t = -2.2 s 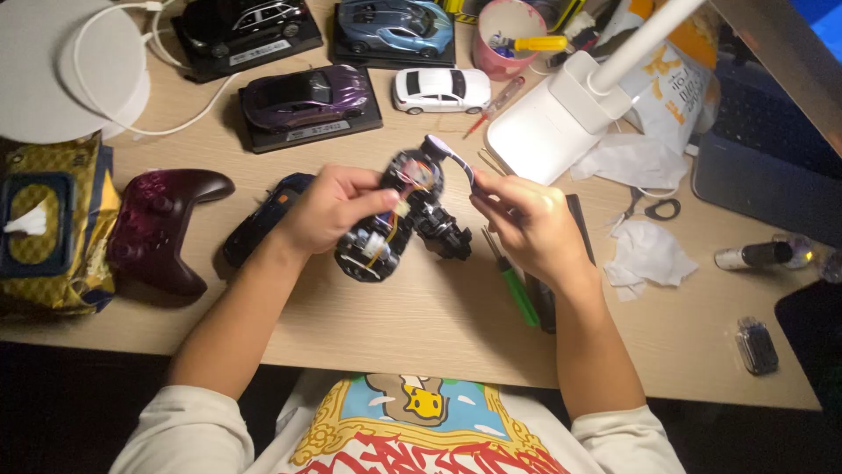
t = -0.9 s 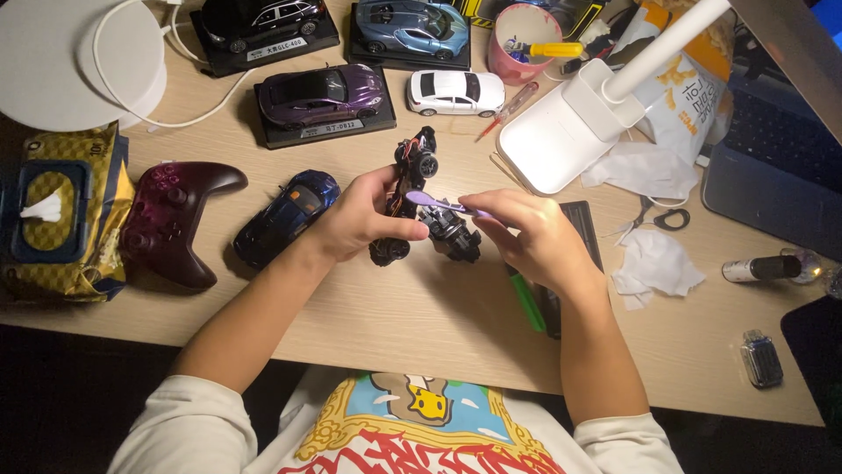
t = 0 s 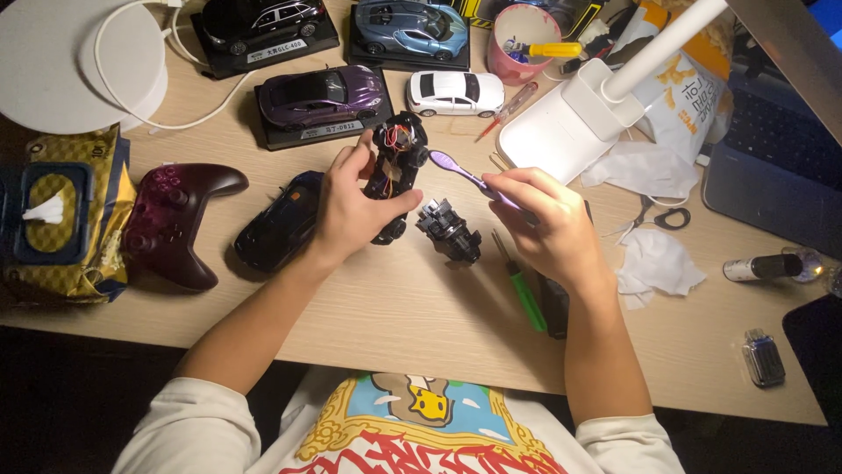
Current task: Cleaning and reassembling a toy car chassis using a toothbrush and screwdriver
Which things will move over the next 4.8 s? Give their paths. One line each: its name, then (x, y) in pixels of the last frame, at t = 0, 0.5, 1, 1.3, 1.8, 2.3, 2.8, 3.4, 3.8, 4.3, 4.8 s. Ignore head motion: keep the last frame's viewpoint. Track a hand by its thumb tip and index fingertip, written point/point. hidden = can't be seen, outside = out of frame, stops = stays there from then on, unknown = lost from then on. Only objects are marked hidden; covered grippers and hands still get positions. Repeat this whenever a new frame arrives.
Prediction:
black toy car chassis with wiring: (393, 175) (394, 169) (400, 193) (407, 206) (397, 194) (396, 191) (390, 188) (393, 185) (402, 194) (394, 176) (393, 172)
purple toothbrush: (483, 186) (485, 183) (458, 198) (465, 200) (489, 176) (472, 208) (481, 202) (449, 233) (460, 197) (435, 238) (430, 233)
left hand: (420, 195)/(377, 137) (401, 162)/(408, 170) (390, 170)/(435, 191) (400, 175)/(440, 209) (382, 159)/(431, 196) (382, 159)/(432, 195) (371, 151)/(426, 189) (375, 149)/(427, 177) (392, 161)/(437, 187) (374, 142)/(425, 170) (372, 140)/(423, 167)
right hand: (492, 200)/(481, 184) (494, 200)/(484, 181) (469, 212)/(459, 202) (478, 213)/(469, 209) (491, 195)/(487, 186) (485, 220)/(477, 214) (492, 218)/(484, 209) (473, 240)/(461, 235) (472, 216)/(459, 207) (455, 250)/(442, 245) (449, 253)/(432, 242)

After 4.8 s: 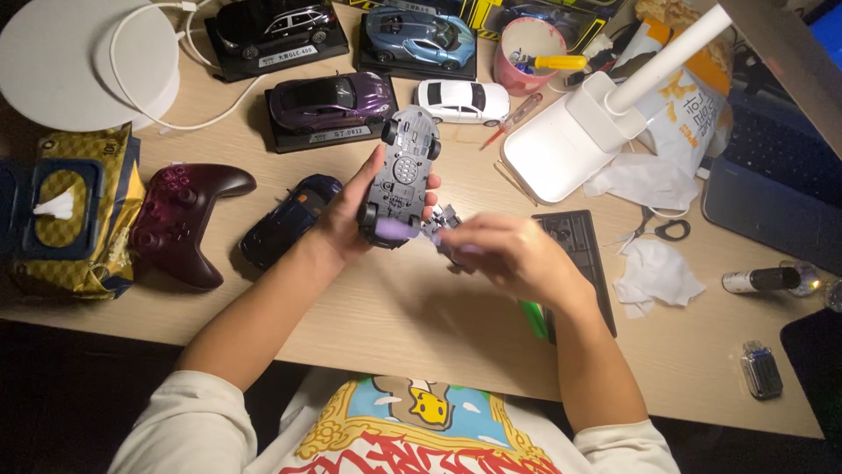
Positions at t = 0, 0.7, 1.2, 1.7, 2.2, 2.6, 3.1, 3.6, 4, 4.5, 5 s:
black toy car chassis with wiring: (401, 176) (406, 186) (403, 193) (395, 207) (389, 210) (392, 206) (397, 202) (419, 175) stops
purple toothbrush: (437, 237) (450, 248) (503, 180) (496, 185) (486, 193) (487, 192) (485, 192) (485, 191) (485, 187) (484, 195) (469, 182)
left hand: (381, 145)/(430, 172) (410, 165)/(422, 184) (422, 213)/(393, 178) (412, 200)/(396, 177) (346, 255)/(356, 238) (352, 251)/(354, 242) (362, 242)/(359, 242) (398, 225)/(391, 219) (404, 205)/(405, 207) (413, 187)/(425, 166) (417, 178)/(409, 152)
right hand: (454, 257)/(439, 246) (470, 265)/(452, 253) (513, 208)/(509, 186) (507, 209)/(503, 188) (495, 215)/(490, 193) (497, 214)/(491, 192) (497, 212)/(491, 191) (493, 213)/(491, 196) (477, 218)/(477, 196) (494, 212)/(497, 194) (457, 209)/(454, 192)

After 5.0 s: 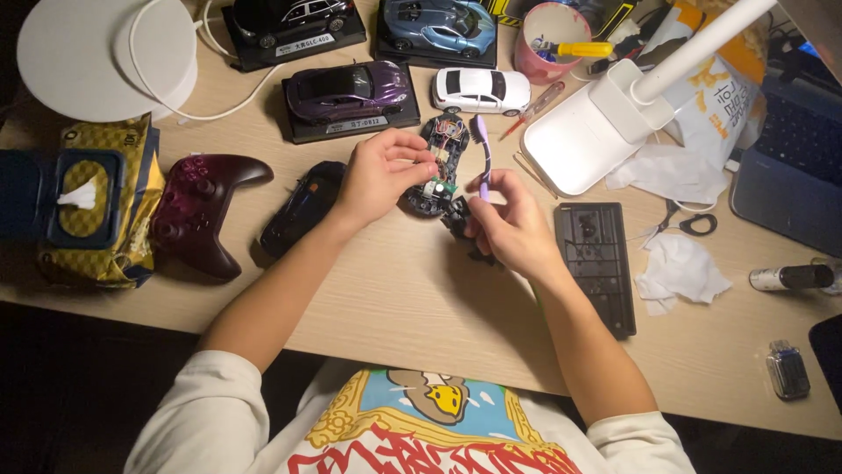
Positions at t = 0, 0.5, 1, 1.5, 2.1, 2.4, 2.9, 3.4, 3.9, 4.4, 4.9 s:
purple toothbrush: (485, 174) (476, 177) (476, 176) (504, 175) (494, 198) (501, 195) (492, 198) (491, 196) (474, 195) (475, 198) (498, 192)
small green circuit board: (435, 188) (445, 180) (444, 179) (443, 173) (441, 174) (442, 174) (441, 174) (441, 173) (442, 170) (444, 174) (435, 192)
left hand: (432, 169)/(424, 143) (433, 161)/(422, 150) (430, 165)/(427, 157) stops
right hand: (474, 201)/(470, 184) (465, 201)/(460, 186) (470, 201)/(463, 183) (511, 206)/(505, 165) (504, 218)/(497, 197) (510, 213)/(504, 191) (505, 220)/(496, 197) (503, 216)/(493, 193) (482, 219)/(476, 196) (485, 222)/(480, 200) (500, 205)/(506, 198)

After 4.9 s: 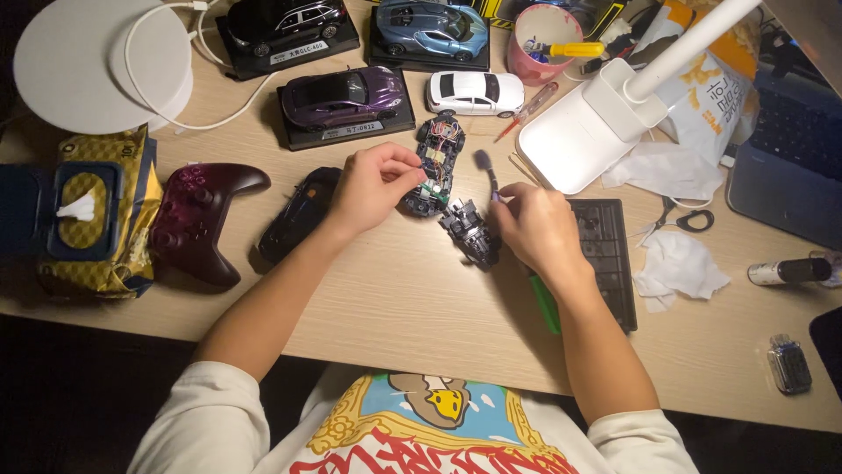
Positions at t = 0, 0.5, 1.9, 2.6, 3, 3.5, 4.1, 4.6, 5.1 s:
purple toothbrush: (495, 194) (490, 176) stops
left hand: (419, 175)/(419, 164) (416, 181)/(419, 172) (416, 193)/(422, 185) (416, 191)/(422, 184) (415, 190)/(419, 184) (411, 191)/(416, 188) (411, 193)/(411, 195) (406, 194)/(408, 201) (413, 187)/(410, 194)
right hand: (496, 206)/(502, 199) (469, 212)/(470, 198) (450, 206)/(450, 203) (450, 203)/(448, 196) (449, 203)/(448, 196) (447, 204)/(446, 201) (447, 208)/(444, 204) stops

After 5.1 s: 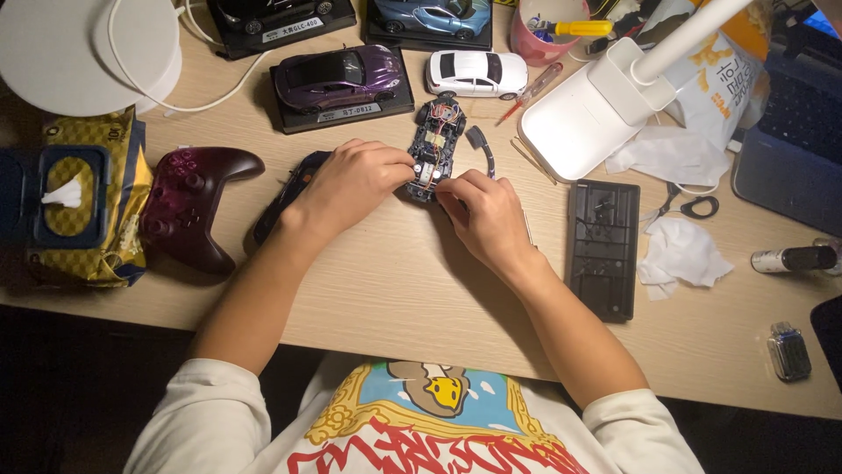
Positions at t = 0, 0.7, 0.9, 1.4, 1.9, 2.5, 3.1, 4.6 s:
left hand: (411, 173)/(408, 180) (409, 181)/(405, 183) (409, 181)/(406, 185) (409, 191)/(401, 190) (407, 196)/(405, 191) (410, 194)/(406, 185) (420, 200)/(408, 184) (419, 196)/(401, 161)
right hand: (444, 196)/(437, 193) (445, 196)/(437, 193) (445, 196)/(436, 193) (442, 203)/(438, 197) (442, 203)/(438, 196) (439, 208)/(442, 190) (437, 207)/(439, 193) (434, 215)/(439, 168)

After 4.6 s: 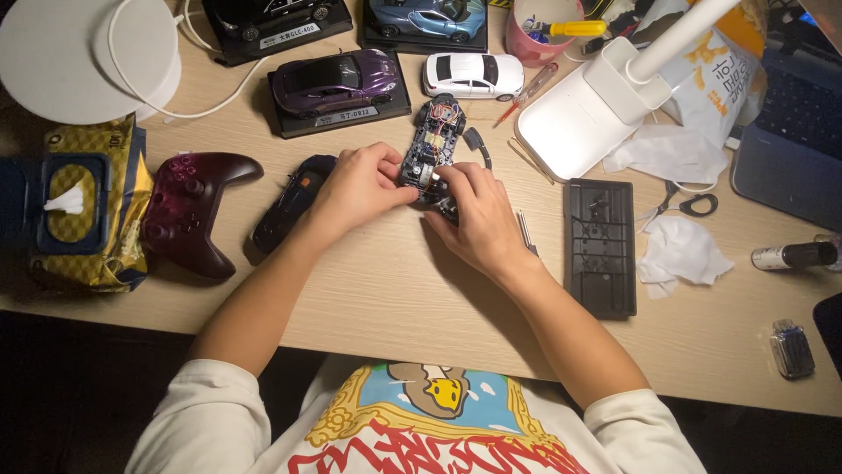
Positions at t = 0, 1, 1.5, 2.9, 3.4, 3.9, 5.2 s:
black toy car chassis with wiring: (433, 150) (434, 152) (437, 152) (448, 146) (445, 142) (430, 151) (393, 141)
black toy car interior insert: (446, 207) (446, 207) (446, 207) (446, 207) (446, 207) hidden (469, 223)
left hand: (416, 197)/(398, 163) (419, 191)/(408, 172) (416, 177)/(407, 160) (428, 183)/(418, 165) (431, 180)/(420, 161) (424, 146)/(413, 149) (358, 106)/(383, 123)
right hand: (431, 217)/(435, 170) (449, 205)/(452, 177) (448, 203)/(460, 170) (460, 187)/(468, 161) (453, 195)/(463, 155) (448, 209)/(451, 161) (460, 237)/(458, 211)

